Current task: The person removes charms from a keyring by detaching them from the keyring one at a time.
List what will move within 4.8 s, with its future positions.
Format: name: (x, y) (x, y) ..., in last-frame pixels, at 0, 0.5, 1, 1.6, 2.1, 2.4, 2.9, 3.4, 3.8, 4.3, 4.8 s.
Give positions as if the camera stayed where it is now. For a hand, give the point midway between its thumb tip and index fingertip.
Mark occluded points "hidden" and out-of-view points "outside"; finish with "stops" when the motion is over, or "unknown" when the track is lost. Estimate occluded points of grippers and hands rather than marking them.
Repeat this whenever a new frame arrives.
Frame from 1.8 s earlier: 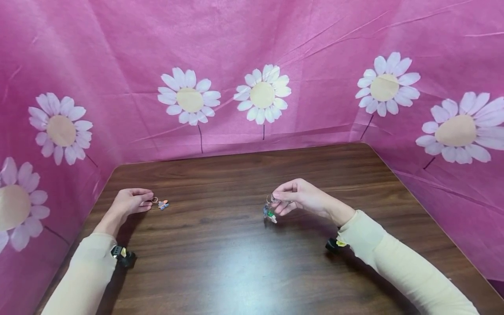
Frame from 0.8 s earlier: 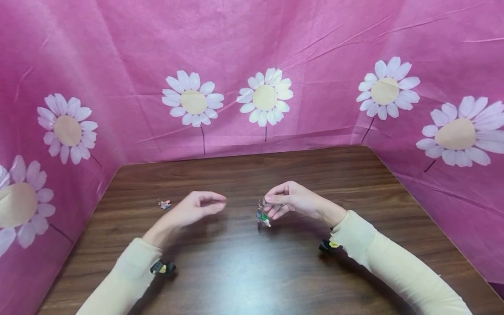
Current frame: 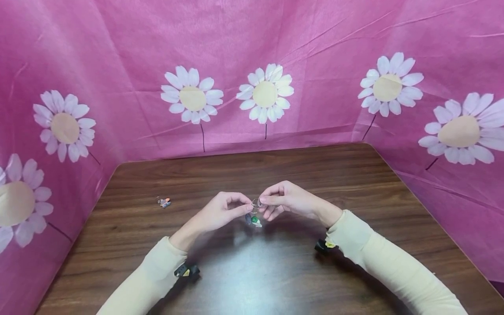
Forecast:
green and cream charm: (256, 221) (251, 229) (256, 228) (258, 226) (251, 222) (252, 220) (245, 224) (237, 235) (239, 233) (233, 228) (234, 228)
blue charm: (248, 219) hidden hidden hidden hidden hidden hidden hidden hidden hidden (260, 228)
metal keyring with key: (256, 205) (256, 217) (257, 216) (256, 212) (254, 206) (254, 204) (254, 209) (253, 219) (253, 212) stops
left hand: (258, 211) (256, 217) (256, 213) (257, 217) (256, 212) (256, 211) (257, 214) (255, 222) stops
right hand: (264, 207) (264, 218) (264, 218) (264, 214) (263, 207) (262, 206) (261, 213) (260, 221) (260, 215) (260, 211) (262, 219)

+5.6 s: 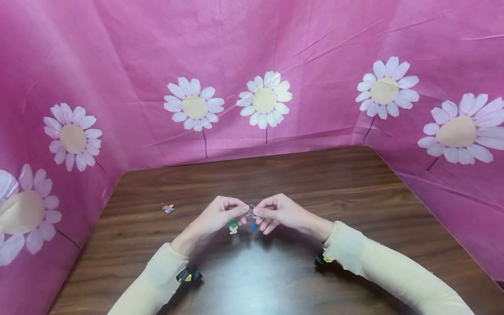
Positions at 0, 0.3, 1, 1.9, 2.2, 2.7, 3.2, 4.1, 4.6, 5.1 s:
blue charm: (255, 227) (255, 228) (254, 233) (257, 235) (261, 228) (256, 227) (261, 225) (259, 218) (262, 227) (262, 243)
metal keyring with key: (251, 211) (251, 215) (249, 218) (253, 221) (254, 214) (255, 212) (257, 222) (256, 212) (257, 213) (257, 228)
left hand: (254, 213) (252, 217) (251, 220) (255, 221) (257, 217) (258, 215) (259, 225) (256, 218) (256, 218) (257, 230)
right hand: (257, 216) (259, 217) (258, 221) (260, 223) (262, 215) (262, 215) (265, 225) (264, 215) (265, 216) (267, 232)

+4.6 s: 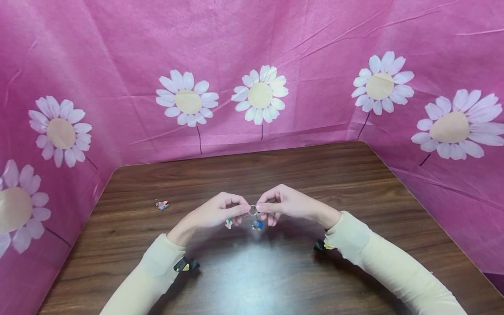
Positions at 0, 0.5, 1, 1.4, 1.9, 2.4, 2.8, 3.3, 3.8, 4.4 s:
green and cream charm: (229, 223) (228, 229) (225, 224) (228, 227) (227, 230) (230, 234) (231, 231) (231, 234) (231, 236) (218, 238)
blue charm: (258, 225) (259, 240) (256, 220) (254, 214) (254, 222) (254, 224) (251, 219) (255, 223) (257, 216) (260, 219)
metal keyring with key: (254, 211) (254, 226) (252, 213) (251, 207) (252, 214) (251, 211) (251, 207) (252, 211) (252, 211) (258, 210)
left hand: (252, 215) (253, 228) (253, 215) (252, 215) (253, 218) (253, 217) (254, 214) (254, 218) (253, 218) (238, 220)
right hand: (261, 213) (264, 229) (261, 216) (258, 212) (259, 218) (258, 216) (258, 211) (260, 218) (259, 215) (267, 214)

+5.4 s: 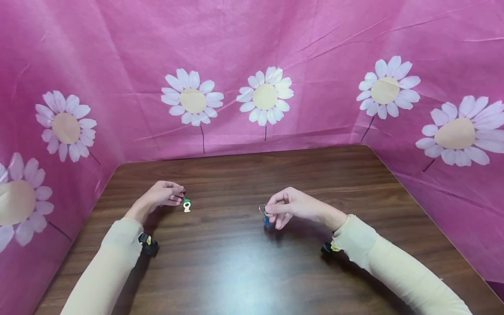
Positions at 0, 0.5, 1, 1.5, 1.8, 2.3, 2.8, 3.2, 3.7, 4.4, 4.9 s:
blue charm: (267, 221) (265, 226) (257, 226) (262, 223) (260, 220) (258, 213) (261, 213) (258, 215) (252, 214) (251, 221) (256, 218)
metal keyring with key: (263, 210) (262, 217) (256, 218) (259, 214) (258, 212) (256, 204) stops
left hand: (186, 192) (186, 192) (185, 190) (184, 189) (190, 184) (252, 205) (256, 215) (254, 215) (253, 208) stops
right hand: (271, 216) (270, 222) (266, 222) (268, 218) (267, 215) (263, 209) (262, 210) (261, 211) (260, 214) (256, 219) (261, 223)

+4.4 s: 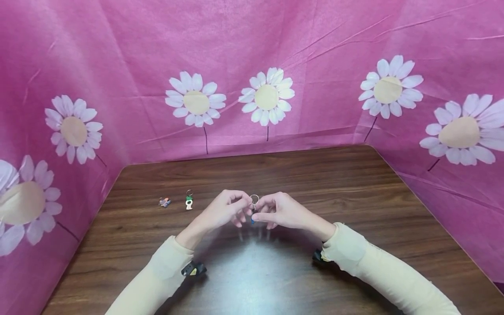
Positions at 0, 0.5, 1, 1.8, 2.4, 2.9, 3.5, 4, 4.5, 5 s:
blue charm: (253, 220) (258, 218) (271, 221) (270, 217) (273, 218) (273, 216) (271, 214) (271, 221) (275, 218) (270, 211)
metal keyring with key: (254, 201) (255, 205) (257, 213) (257, 205) (256, 209) (255, 210) (255, 208) (255, 210) (257, 211) (258, 206)
left hand: (257, 207) (256, 210) (256, 218) (259, 206) (261, 209) (261, 209) (260, 205) (258, 209) (261, 209) (262, 212)
right hand: (258, 219) (263, 222) (267, 217) (266, 211) (265, 213) (264, 212) (260, 209) (260, 215) (264, 212) (261, 204)

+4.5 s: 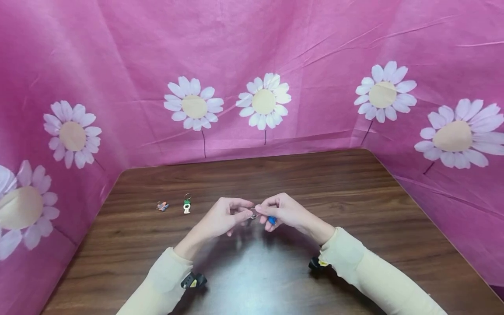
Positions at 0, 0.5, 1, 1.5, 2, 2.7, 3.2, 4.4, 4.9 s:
blue charm: (272, 220) (266, 214) (268, 215) (266, 213) (267, 222) (266, 219) (266, 223) (278, 222) (289, 206)
metal keyring with key: (254, 214) (255, 209) (252, 215) (252, 209) (248, 215) (248, 215) (247, 218) (243, 219) (240, 212)
left hand: (258, 212) (259, 215) (257, 212) (256, 209) (253, 208) (252, 214) (252, 217) (250, 216) (245, 204)
right hand: (261, 215) (257, 207) (259, 207) (257, 206) (256, 216) (256, 212) (255, 216) (269, 216) (291, 198)

